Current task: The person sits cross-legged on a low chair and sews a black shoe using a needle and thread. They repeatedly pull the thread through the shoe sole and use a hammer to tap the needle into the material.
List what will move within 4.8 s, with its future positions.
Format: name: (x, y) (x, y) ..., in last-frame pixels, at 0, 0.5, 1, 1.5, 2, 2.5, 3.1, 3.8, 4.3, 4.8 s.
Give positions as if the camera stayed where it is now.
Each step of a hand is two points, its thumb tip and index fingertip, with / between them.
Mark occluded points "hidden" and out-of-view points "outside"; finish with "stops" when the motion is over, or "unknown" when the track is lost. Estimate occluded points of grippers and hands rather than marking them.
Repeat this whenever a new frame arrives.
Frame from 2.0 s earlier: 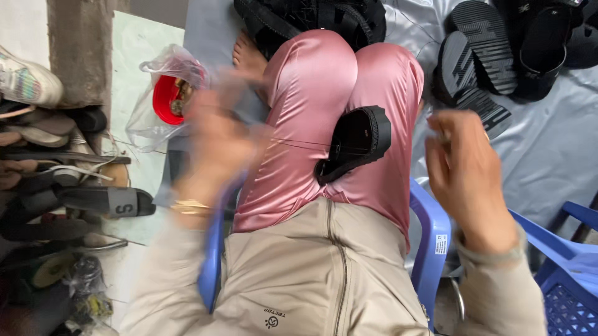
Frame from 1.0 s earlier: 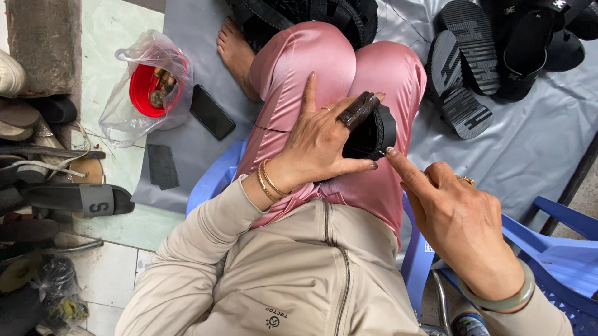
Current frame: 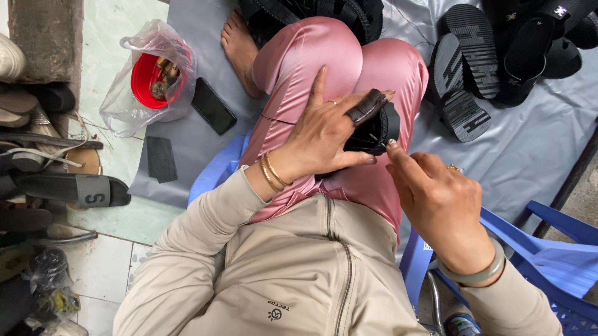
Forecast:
wooden-handled sewing awl: (392, 149) (390, 150) (404, 152) (484, 209) (423, 184) (430, 192) (408, 183) (429, 179) (443, 177) (505, 199)
black thread: (278, 120) (311, 135) (286, 124) (412, 166) (327, 95) (328, 95) (331, 99) (442, 152) (358, 81) (410, 160)
left hand: (373, 165)/(389, 95) (352, 178)/(368, 166) (362, 165)/(375, 124) (377, 149)/(367, 136) (339, 126)/(316, 114) (396, 235)/(369, 224) (393, 240)/(364, 232) (343, 147)/(336, 125) (343, 10)/(354, 21) (358, 82)/(354, 82)
right hand: (394, 164)/(391, 146) (401, 164)/(393, 140) (413, 177)/(400, 140) (484, 223)/(477, 180) (393, 180)/(411, 167) (410, 198)/(403, 164) (385, 170)/(382, 167) (555, 165)/(556, 160) (410, 166)/(412, 167) (491, 181)/(472, 195)

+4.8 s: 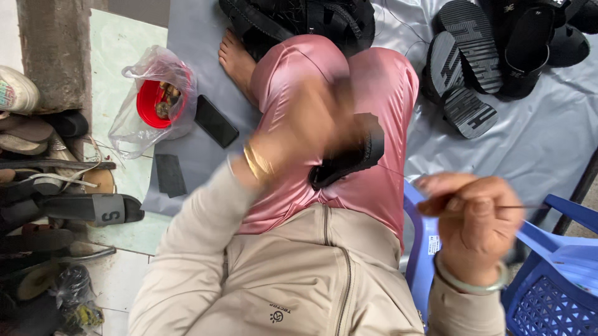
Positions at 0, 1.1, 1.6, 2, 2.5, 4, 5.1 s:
wooden-handled sewing awl: (486, 208) (407, 169) (385, 164) (374, 157) (375, 157) (372, 160) (452, 201)
black thread: (392, 171) (268, 131) (268, 131) (263, 140) (265, 144) (272, 140) (398, 172)
left hand: (337, 96)/(335, 95) (364, 172)/(357, 116) (358, 171)/(353, 120) (340, 172)/(344, 165) (347, 162)/(344, 149) (345, 194)/(348, 179) (350, 152)/(364, 133)
right hand: (470, 190)/(454, 204) (433, 179)/(386, 150) (387, 175)/(382, 158) (392, 169)/(376, 147) (383, 170)/(375, 146) (380, 167)/(373, 146) (451, 217)/(440, 181)

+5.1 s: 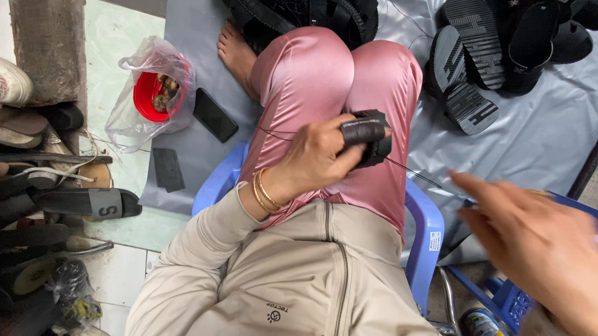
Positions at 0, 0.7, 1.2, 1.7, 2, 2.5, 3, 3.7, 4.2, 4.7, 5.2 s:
black sandal: (365, 141) (360, 148) (360, 148) (360, 148) (360, 148) (376, 149) (362, 147) (370, 143) (375, 143) (373, 147) (365, 145)
wooden-handled sewing awl: (462, 198) (407, 192) (416, 194) (426, 195) (459, 201) (501, 235) (448, 199) (429, 195) (427, 200) (410, 186) (397, 175)
black thread: (406, 168) (304, 137) (426, 150) (337, 85) (341, 108) (420, 193) (277, 131) (273, 141) (273, 141) (273, 141) (280, 145)
left hand: (360, 147)/(374, 128) (377, 208)/(376, 197) (312, 195)/(289, 195) outside (314, 35)/(320, 55) (376, 176)/(378, 130) (152, 111)/(144, 100) (375, 184)/(370, 133) (382, 175)/(387, 122) (383, 174)/(384, 126) (360, 198)/(353, 176)
right hand: (462, 214)/(451, 177) (393, 182)/(371, 167) unknown

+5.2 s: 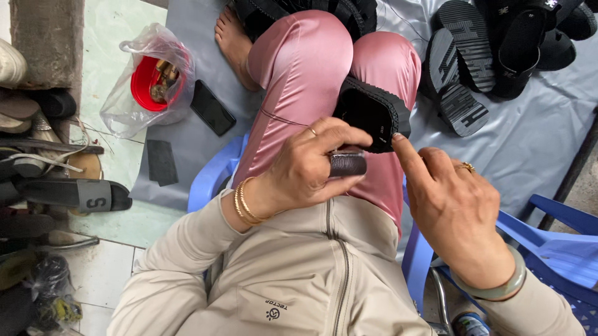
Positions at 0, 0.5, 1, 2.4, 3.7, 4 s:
wooden-handled sewing awl: (402, 149) (399, 150) (421, 158) (420, 173) (460, 175) hidden
black thread: (285, 120) (277, 128) (285, 122) (381, 152) (329, 101) (327, 103)
left hand: (367, 168)/(360, 145) (360, 157)/(367, 153) (369, 162)/(388, 114) (362, 155)/(337, 152) (253, 17)/(266, 38) (255, 19)/(266, 40)
right hand: (427, 162)/(399, 138) (405, 156)/(398, 140) (424, 173)/(406, 140) (410, 165)/(402, 160) (450, 154)/(437, 156) (426, 164)/(430, 166)

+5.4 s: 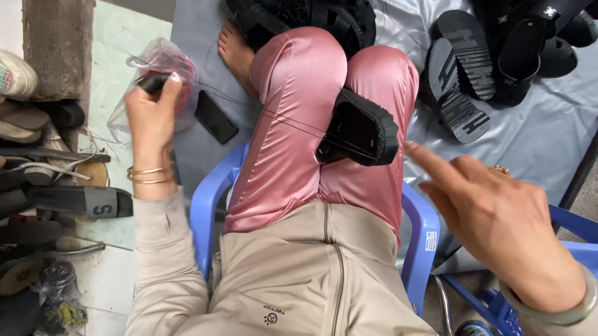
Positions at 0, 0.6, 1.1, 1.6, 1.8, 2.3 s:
wooden-handled sewing awl: (439, 177) (433, 174) (414, 163) (391, 172) (392, 167) (395, 172)
black thread: (276, 116) (281, 116) (281, 116) (277, 124) (290, 132) (284, 132)
left hand: (185, 83)/(175, 81) (373, 172)/(371, 107) (377, 167)/(374, 112) (354, 170)/(336, 154) (345, 213)/(356, 200) (366, 180)/(374, 133)
right hand: (427, 189)/(416, 145) (417, 189)/(402, 154) (421, 175)/(399, 152) (392, 184)/(392, 161) (404, 171)/(389, 156) (400, 182)/(388, 161)

